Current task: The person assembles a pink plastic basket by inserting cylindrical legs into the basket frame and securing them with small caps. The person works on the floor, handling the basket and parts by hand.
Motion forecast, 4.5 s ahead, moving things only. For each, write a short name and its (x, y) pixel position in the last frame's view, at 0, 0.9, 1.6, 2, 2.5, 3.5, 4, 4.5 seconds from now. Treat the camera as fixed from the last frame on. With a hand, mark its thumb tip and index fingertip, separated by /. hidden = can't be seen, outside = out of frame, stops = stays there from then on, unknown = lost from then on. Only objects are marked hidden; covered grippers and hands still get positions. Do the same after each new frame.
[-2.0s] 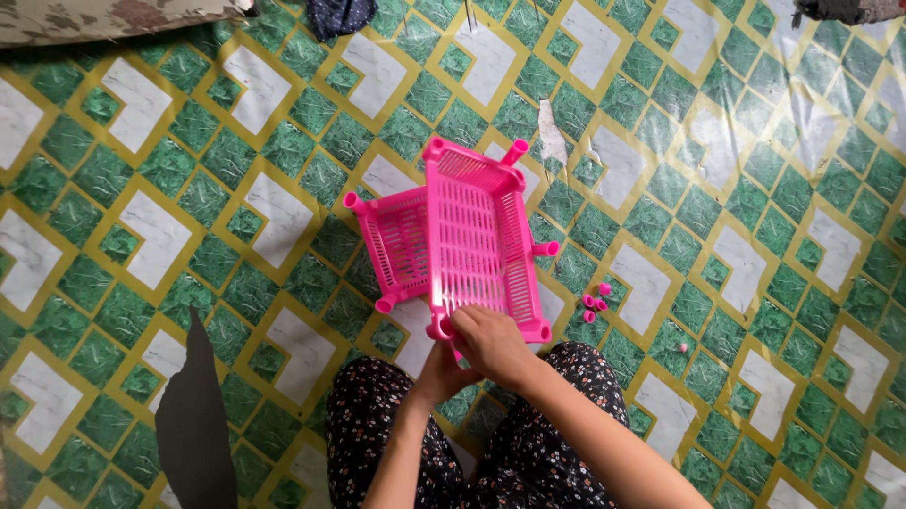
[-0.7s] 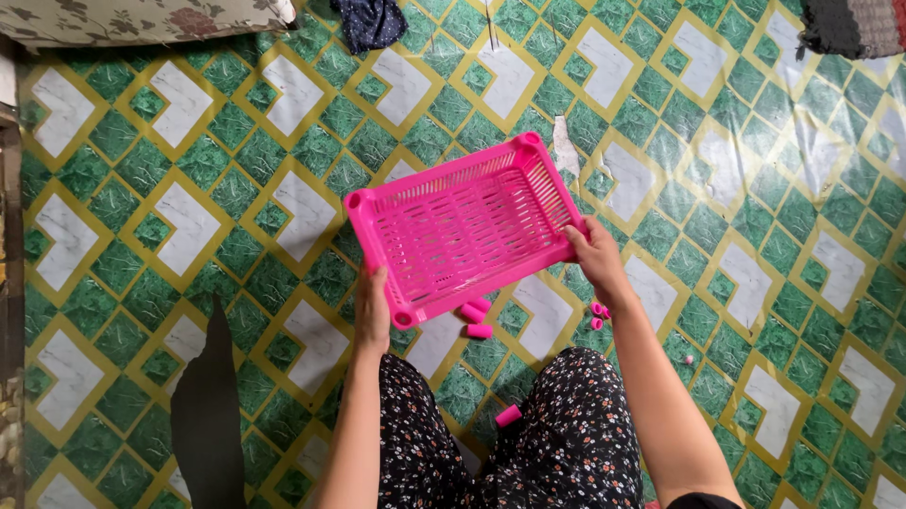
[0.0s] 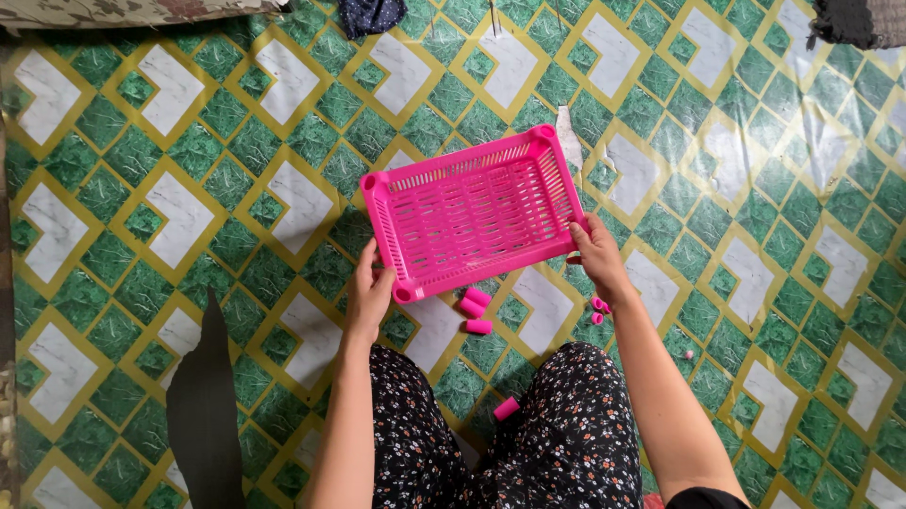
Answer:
pink slotted basket with posts: (473, 213) (472, 217) (473, 215) (473, 218) (472, 220) (470, 230) stops
left hand: (395, 266)/(382, 234) (402, 304)/(391, 287) (412, 297)/(397, 288) (408, 298)/(397, 287) (399, 292)/(399, 288) (358, 239)/(358, 229) (364, 189)/(371, 187) (366, 193)/(372, 191)
right hand: (574, 223)/(567, 220) (572, 237)/(571, 243) (581, 240)/(571, 240) (579, 244)/(571, 246) (576, 248)/(570, 248) (580, 212)/(577, 200) (553, 150)/(544, 154) (552, 158)/(548, 160)

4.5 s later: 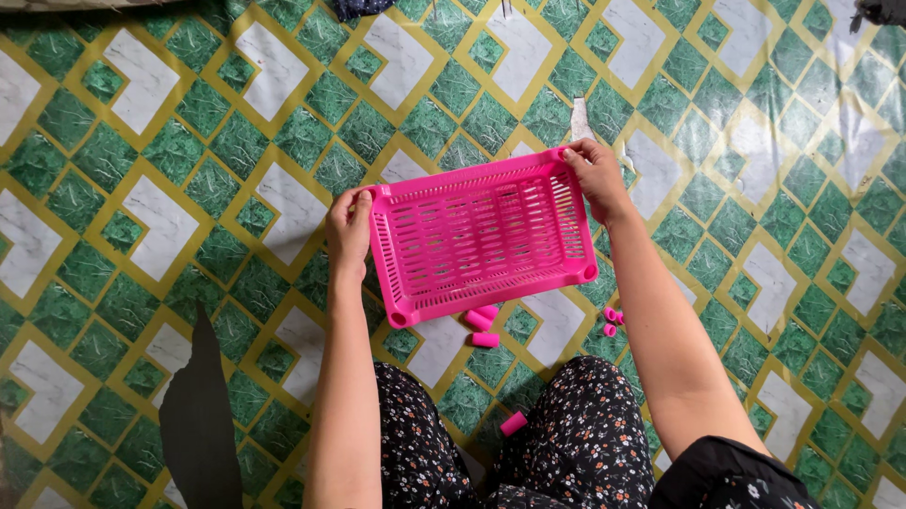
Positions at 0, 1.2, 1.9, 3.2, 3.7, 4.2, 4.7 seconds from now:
pink slotted basket with posts: (481, 238) (476, 239) (472, 230) (472, 248) stops
small pink cap: hidden hidden (626, 312) (617, 348) (620, 303) (577, 290) (574, 293)
left hand: (365, 194)/(372, 191) (363, 193)/(372, 190) (384, 259)/(376, 256) (601, 352)/(606, 341) (612, 316)/(613, 296) (569, 303)/(569, 287) (563, 302)/(557, 297)
right hand: (564, 152)/(560, 154) (562, 164)/(556, 167) (569, 233)/(571, 224) (605, 351)/(609, 347) (612, 317)/(607, 307) (569, 299)/(567, 296) (565, 302)/(570, 298)

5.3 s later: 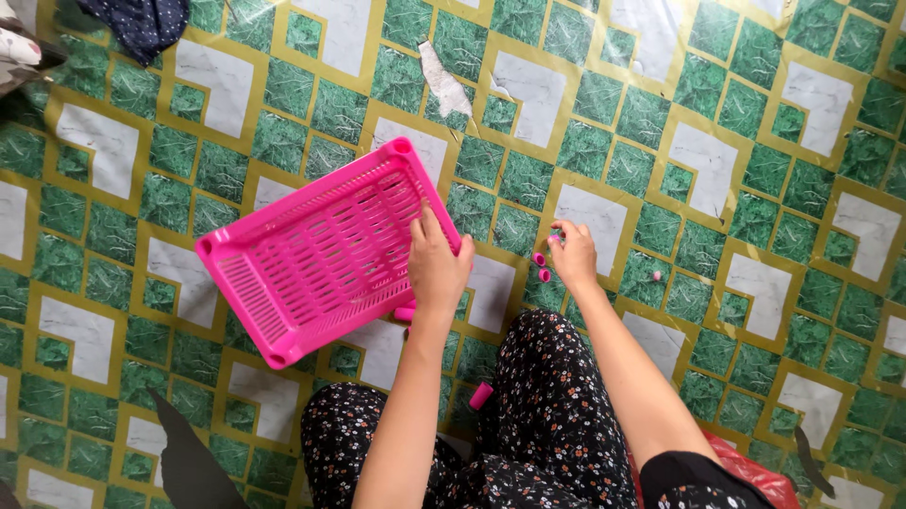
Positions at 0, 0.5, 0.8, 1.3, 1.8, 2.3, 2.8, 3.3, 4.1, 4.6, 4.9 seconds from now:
pink slotted basket with posts: (328, 254) (351, 205) (346, 214) (350, 214) (357, 209) (382, 223) (345, 208) (342, 219) stops
small pink cap: (555, 239) (539, 232) (494, 262) (470, 263) hidden hidden hidden hidden hidden hidden hidden
small pink cap: (538, 259) (538, 259) hidden hidden hidden (536, 251) (514, 203) (457, 253) hidden hidden hidden
small pink cap: (544, 274) (544, 274) (544, 274) (544, 274) (544, 274) (544, 274) (544, 274) (544, 274) (562, 279) (528, 251) (496, 225)
left hand: (466, 237)/(421, 200) (432, 317)/(440, 267) (450, 311)/(433, 270) (471, 281)/(456, 254) (468, 294)/(454, 271) (456, 277)/(435, 235) (369, 296)/(370, 262) (449, 250)/(453, 227) stops
right hand: (551, 240)/(555, 226) (536, 234)/(540, 224) (500, 265)/(493, 251) (475, 264)/(474, 257) (513, 247)/(514, 239) (534, 255)/(536, 248) (515, 209)/(521, 198) (480, 224)/(472, 211) (528, 296)/(539, 277) (540, 259)/(537, 244) (500, 229)/(502, 219)

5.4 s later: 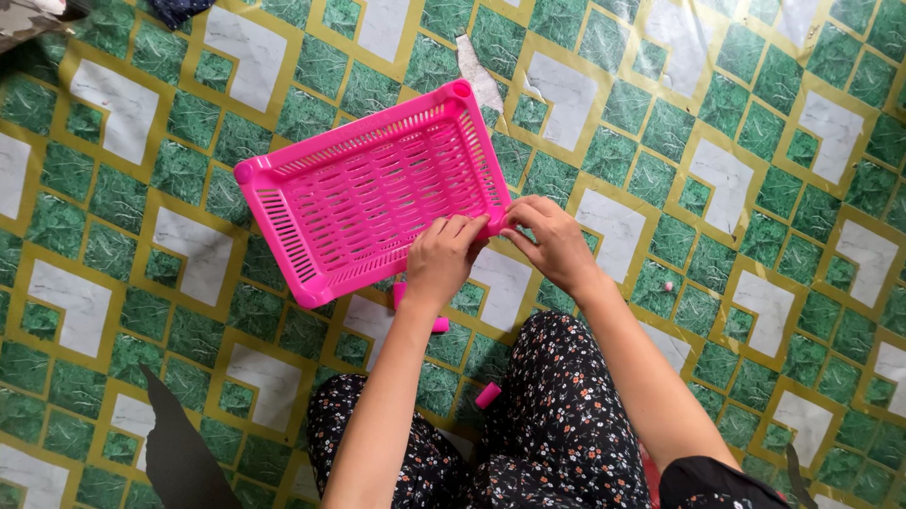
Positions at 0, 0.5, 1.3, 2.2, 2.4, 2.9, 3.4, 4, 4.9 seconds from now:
pink slotted basket with posts: (374, 194) (373, 192) (373, 187) (368, 221) (366, 224) (363, 229) (365, 225) stops
small pink cap: hidden hidden (576, 323) hidden hidden (538, 176) (497, 154) (479, 157) (486, 154)
small pink cap: (505, 222) (505, 222) (509, 220) (497, 277) (497, 278) (482, 299) (479, 295) stops
left hand: (480, 239)/(486, 216) (475, 241)/(485, 219) (485, 243)/(484, 219) (470, 249)/(464, 227) (497, 205)/(451, 157) (500, 214)/(456, 149) (501, 209)/(467, 149) stops
right hand: (505, 232)/(510, 220) (518, 221)/(506, 214) (530, 222)/(541, 206) (555, 314)/(535, 286) (554, 300)/(550, 289) (533, 185)/(523, 171) (488, 163)/(511, 137) (481, 166)/(484, 151) (483, 154)/(478, 148)

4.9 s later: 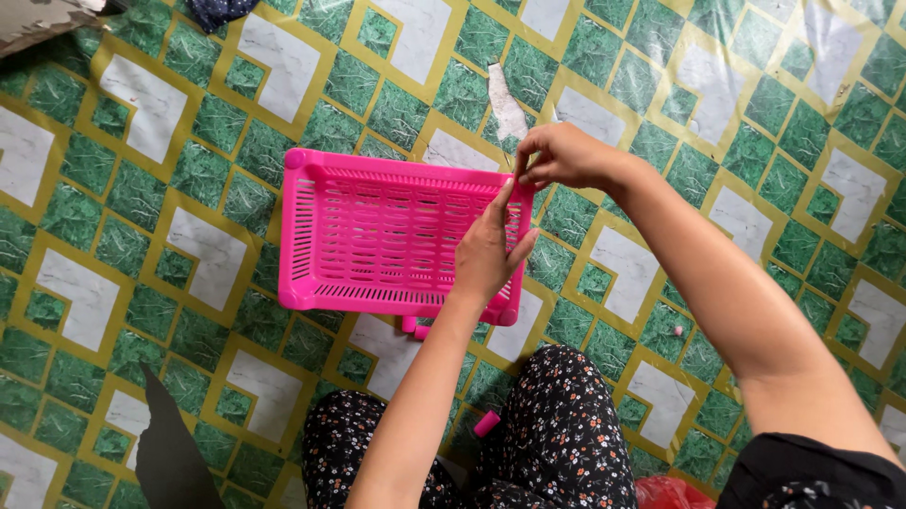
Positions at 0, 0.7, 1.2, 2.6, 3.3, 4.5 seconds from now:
pink slotted basket with posts: (405, 238) (409, 245) (409, 224) (315, 190) stops
pink slotted basket: hidden hidden hidden (428, 229) (436, 219) (441, 215)
small pink cap: (525, 182) (529, 188) (529, 161) hidden hidden hidden
pink cylindrical leg: hidden hidden hidden (479, 307) (504, 195) (485, 177)
left hand: (537, 235)/(504, 180) (438, 305)/(442, 282) (419, 306)/(419, 284) (415, 250)/(399, 215) (458, 222)/(431, 195) (459, 230)/(433, 199)
right hand: (523, 182)/(518, 176) (543, 222)/(540, 223) (492, 296)/(484, 278) (478, 321)/(486, 312) (515, 176)/(519, 173) (491, 179)/(496, 177)

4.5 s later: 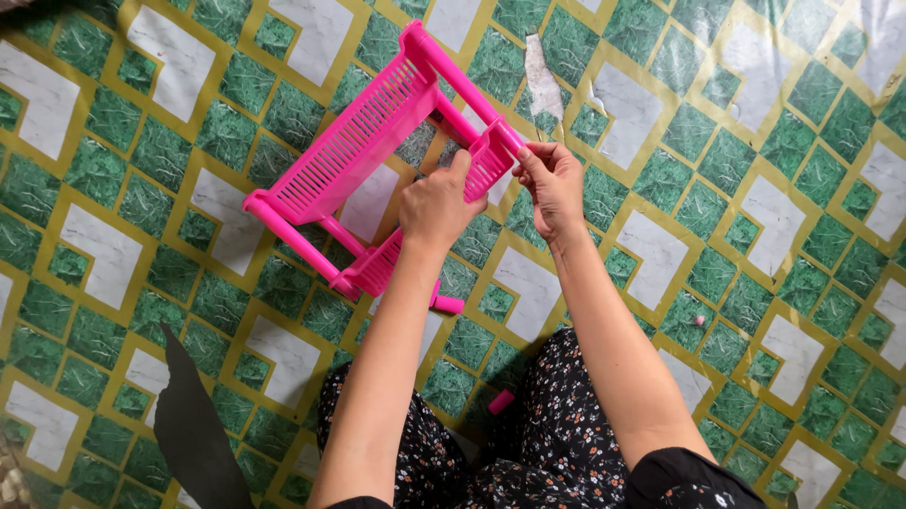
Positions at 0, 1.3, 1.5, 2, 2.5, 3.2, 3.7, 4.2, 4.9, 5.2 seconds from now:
pink slotted basket with posts: (347, 143) (352, 154) (349, 157) (225, 216) (221, 225) (222, 234) (219, 248) (232, 219) (190, 243) (178, 256)
pink slotted basket: (467, 184) (446, 220) (441, 218) (373, 229) (389, 236) (397, 245) (387, 248) (394, 232) (355, 204) (351, 211)
pink cylindrical leg: (515, 147) (539, 152) (535, 150) (433, 149) (433, 179) (423, 175) (414, 171) hidden hidden hidden
pink cylindrical leg: (449, 304) (451, 304) (454, 293) (490, 289) (427, 379) (343, 363) (342, 353) (351, 294) (251, 260) (154, 388)
pink cylindrical leg: (500, 402) (500, 402) (500, 402) (500, 402) (500, 402) (500, 402) (500, 402) (500, 402) (456, 270) (433, 286)
left hand: (484, 201)/(461, 167) (377, 310)/(344, 262) (385, 308)/(356, 273) (365, 296)/(310, 263) (415, 251)/(353, 179) (435, 247)/(382, 182) (425, 238)/(362, 177) (378, 336)/(342, 301) (374, 309)/(325, 257) (372, 308)/(324, 259)
right hand: (523, 150)/(527, 147) (469, 297)/(468, 284) (462, 284)/(464, 267) (503, 263)/(506, 251) (477, 230)/(480, 202) (429, 228)/(426, 207) (414, 237)/(414, 208) (446, 163)/(439, 136) (461, 272)/(452, 265) (450, 270)/(453, 239)

